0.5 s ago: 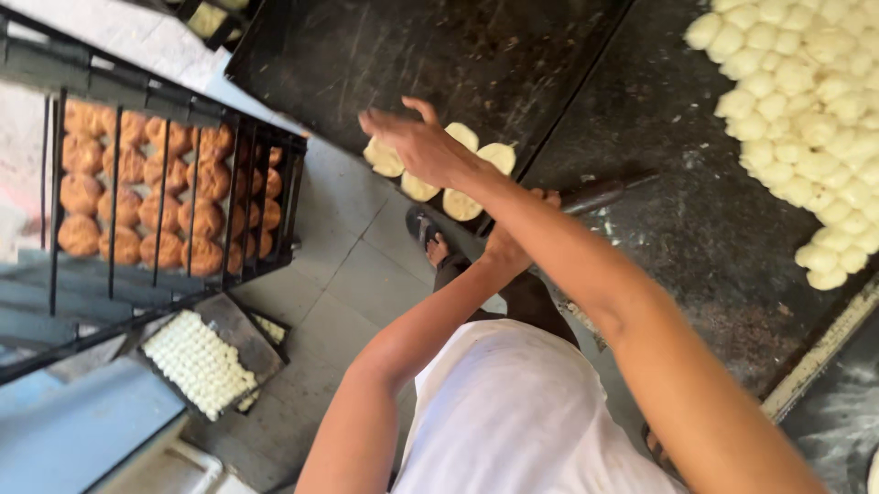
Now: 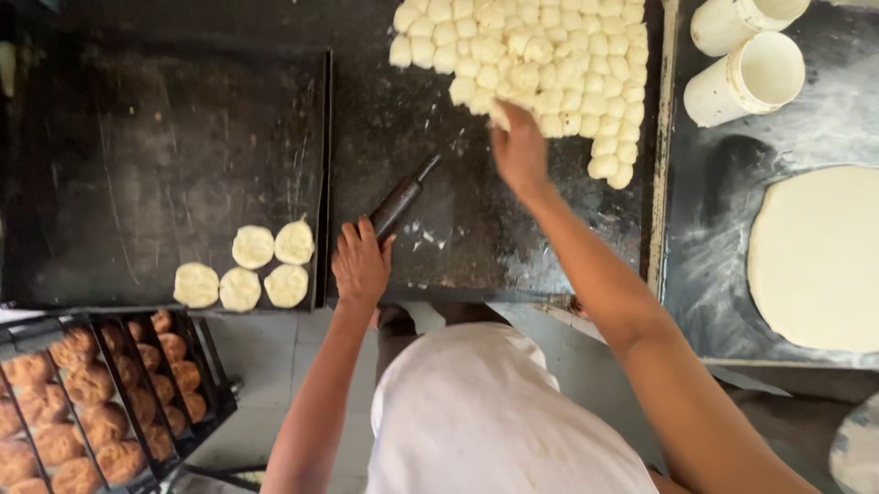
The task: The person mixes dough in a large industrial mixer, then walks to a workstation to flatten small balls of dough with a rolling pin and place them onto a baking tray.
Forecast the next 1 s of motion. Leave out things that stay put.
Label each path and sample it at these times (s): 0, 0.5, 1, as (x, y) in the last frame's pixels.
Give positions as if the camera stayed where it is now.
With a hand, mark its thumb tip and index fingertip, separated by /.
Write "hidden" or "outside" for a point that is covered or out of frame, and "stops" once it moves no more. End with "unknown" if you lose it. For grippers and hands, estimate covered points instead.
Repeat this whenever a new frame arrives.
dark wooden rolling pin: (393, 207) (387, 183) (387, 191)
small dough ball: (500, 115) (462, 187) (434, 205)
left hand: (391, 234)/(360, 216) (391, 216)/(355, 203) (390, 223)/(356, 209)
right hand: (492, 130)/(489, 111) (472, 206)/(468, 186) (442, 200)/(426, 176)

